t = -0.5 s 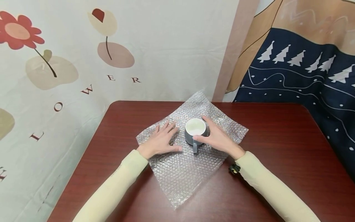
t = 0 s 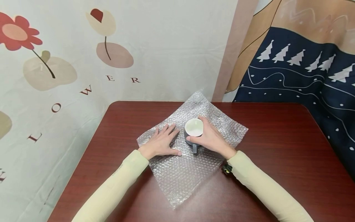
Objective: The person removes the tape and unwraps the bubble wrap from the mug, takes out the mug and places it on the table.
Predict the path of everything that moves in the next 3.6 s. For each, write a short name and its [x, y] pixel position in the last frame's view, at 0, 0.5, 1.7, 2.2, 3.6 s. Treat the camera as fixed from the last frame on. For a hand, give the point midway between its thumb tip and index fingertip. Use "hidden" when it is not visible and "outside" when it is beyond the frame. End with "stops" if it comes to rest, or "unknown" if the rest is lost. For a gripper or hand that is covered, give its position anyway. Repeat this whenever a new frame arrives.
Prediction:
gray mug with white interior: [195, 133] [195, 132] [225, 129] [252, 128] [273, 135]
right hand: [189, 126] [190, 126] [221, 123] [249, 121] [272, 129]

